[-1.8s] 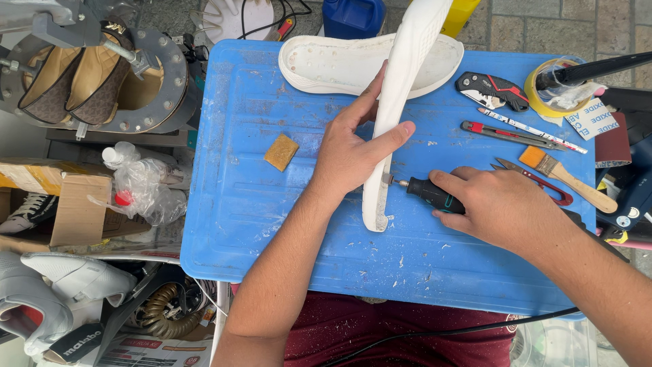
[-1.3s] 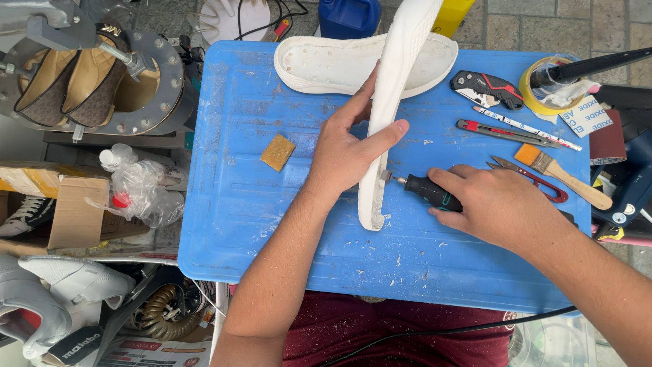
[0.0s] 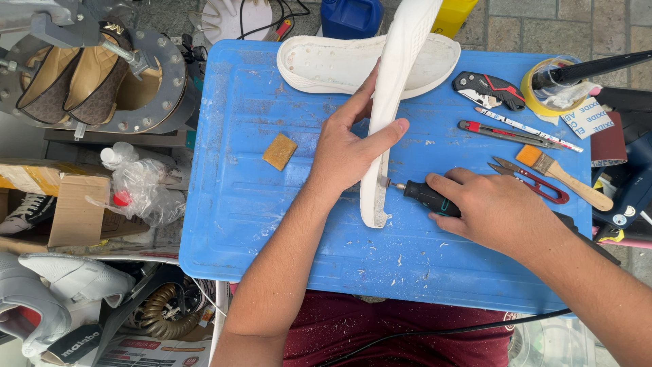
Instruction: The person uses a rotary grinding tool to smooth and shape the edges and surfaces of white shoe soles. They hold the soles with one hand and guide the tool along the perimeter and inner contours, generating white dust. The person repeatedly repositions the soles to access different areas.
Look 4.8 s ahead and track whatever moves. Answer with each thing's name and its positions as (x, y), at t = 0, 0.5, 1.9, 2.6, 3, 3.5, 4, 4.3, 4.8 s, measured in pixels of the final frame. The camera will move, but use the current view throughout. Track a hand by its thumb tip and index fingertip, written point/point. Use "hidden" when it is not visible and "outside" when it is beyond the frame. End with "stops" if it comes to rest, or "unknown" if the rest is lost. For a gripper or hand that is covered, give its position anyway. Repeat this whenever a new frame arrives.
white shoe sole: (387, 101) (386, 100) (386, 100) (386, 99) (387, 98) (386, 99) (385, 97) (392, 87) (397, 88)
black rotary grinding tool: (441, 201) (441, 201) (441, 206) (444, 202) (443, 205) (443, 212) (445, 211) (452, 190) (445, 188)
right hand: (436, 224)/(427, 180) (435, 222)/(427, 180) (437, 227)/(426, 184) (434, 224)/(429, 180) (439, 228)/(429, 184) (434, 235)/(426, 190) (435, 233)/(428, 188) (446, 210)/(441, 166) (439, 209)/(433, 166)

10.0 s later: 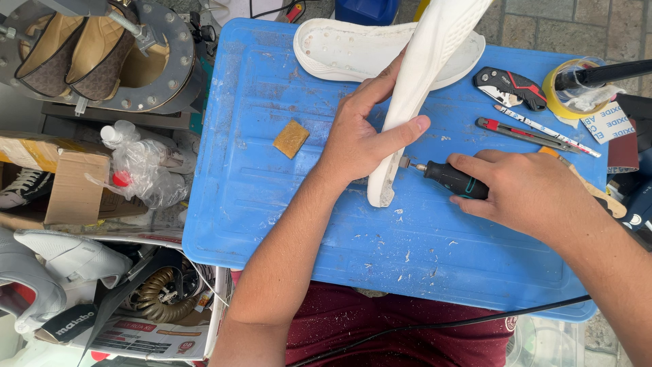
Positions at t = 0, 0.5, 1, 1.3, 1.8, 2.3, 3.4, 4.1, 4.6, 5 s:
white shoe sole: (415, 84) (419, 82) (418, 84) (416, 80) (427, 79) (427, 78) (432, 78) (433, 78) (440, 79) (439, 78)
black rotary grinding tool: (463, 182) (453, 191) (453, 185) (455, 190) (456, 187) (455, 192) (459, 189) (464, 189) (460, 190) (459, 199)
left hand: (425, 128)/(410, 53) (429, 127)/(414, 54) (429, 126)/(412, 55) (425, 126)/(408, 57) (430, 134)/(415, 58) (429, 134)/(413, 58) (433, 136)/(419, 59) (433, 138)/(419, 61) stops
right hand: (458, 206)/(451, 160) (448, 215)/(437, 171) (448, 207)/(440, 162) (444, 211)/(440, 167) (450, 210)/(444, 166) (449, 214)/(441, 169) (449, 213)/(445, 168) (451, 221)/(448, 171) (462, 216)/(446, 169) (463, 225)/(443, 176)

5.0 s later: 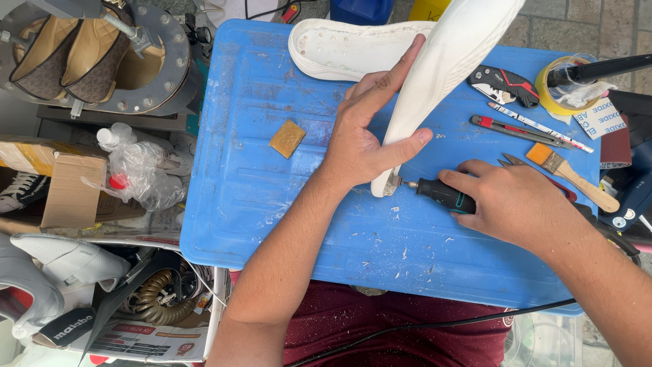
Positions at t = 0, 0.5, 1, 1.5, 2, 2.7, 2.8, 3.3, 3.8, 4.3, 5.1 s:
white shoe sole: (431, 79) (437, 79) (434, 75) (476, 84) (459, 65) (485, 75) (484, 69) (480, 70) (475, 71) (476, 72) (470, 70)
black rotary grinding tool: (454, 198) (455, 193) (469, 199) (476, 205) (484, 185) (460, 190) (461, 189) (461, 191) (467, 190) (463, 192) (456, 200)
left hand: (427, 140)/(415, 63) (427, 142)/(416, 67) (426, 144)/(408, 59) (427, 182)/(431, 72) (430, 167)/(423, 60) (429, 176)/(429, 61) (429, 175)/(428, 64) (430, 173)/(428, 65) (428, 171)/(429, 64) (428, 172)/(428, 65) (428, 170)/(424, 65)
right hand: (459, 224)/(438, 175) (456, 219)/(440, 169) (453, 227)/(454, 176) (460, 227)/(464, 174) (477, 212)/(477, 161) (450, 210)/(443, 162) (451, 209)/(446, 163) (451, 212)/(445, 162) (453, 210)/(451, 160) (454, 212)/(449, 162) (451, 219)/(444, 170)

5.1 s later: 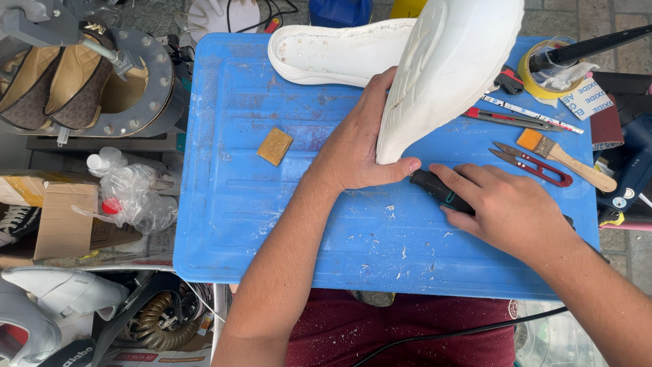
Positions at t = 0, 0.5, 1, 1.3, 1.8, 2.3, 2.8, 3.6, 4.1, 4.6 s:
white shoe sole: (446, 65) (456, 73) (447, 66) (443, 65) (443, 66) (441, 64) (437, 61) (441, 62) (424, 62) (399, 88)
black rotary grinding tool: (449, 196) (458, 187) (452, 191) (453, 190) (460, 188) (455, 193) (454, 191) (456, 190) (452, 194) (476, 184)
left hand: (417, 168)/(400, 65) (417, 171)/(403, 66) (415, 170)/(399, 66) (414, 169)/(399, 65) (414, 168)/(401, 65) (416, 166)/(399, 64) (414, 164)/(396, 63) (416, 164)/(398, 63) (416, 161)/(391, 61) (421, 172)/(413, 82)
right hand: (446, 215)/(433, 167) (454, 210)/(442, 158) (450, 211)/(440, 163) (448, 211)/(442, 166) (454, 209)/(444, 159) (451, 213)/(440, 165) (452, 215)/(442, 165) (449, 213)/(444, 163) (448, 217)/(440, 169) (469, 209)/(463, 155)

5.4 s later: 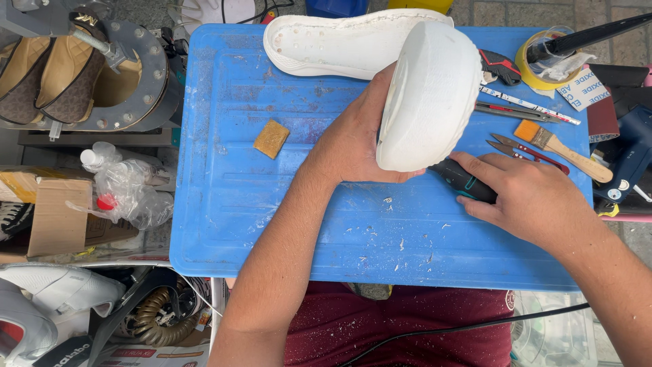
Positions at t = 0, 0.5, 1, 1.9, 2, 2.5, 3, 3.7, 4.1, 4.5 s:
white shoe sole: (429, 97) (432, 103) (439, 105) (431, 97) (435, 98) (432, 91) (431, 98) (461, 117) (455, 118) (454, 114)
black rotary grinding tool: (471, 183) (472, 183) (474, 183) (473, 187) (474, 185) (471, 188) (470, 188) (485, 189) (482, 189) (480, 190)
left hand: (420, 177)/(405, 59) (417, 180)/(405, 61) (415, 184)/(408, 62) (423, 178)/(406, 60) (423, 178)/(407, 61) (425, 175)/(402, 57) (424, 179)/(402, 59) (425, 183)/(421, 66) stops
right hand: (460, 204)/(455, 156) (465, 205)/(462, 154) (465, 205)/(465, 157) (458, 208)/(455, 156) (459, 206)/(459, 157) (457, 209)/(454, 158) (461, 209)/(457, 161) (464, 207)/(477, 178) stops

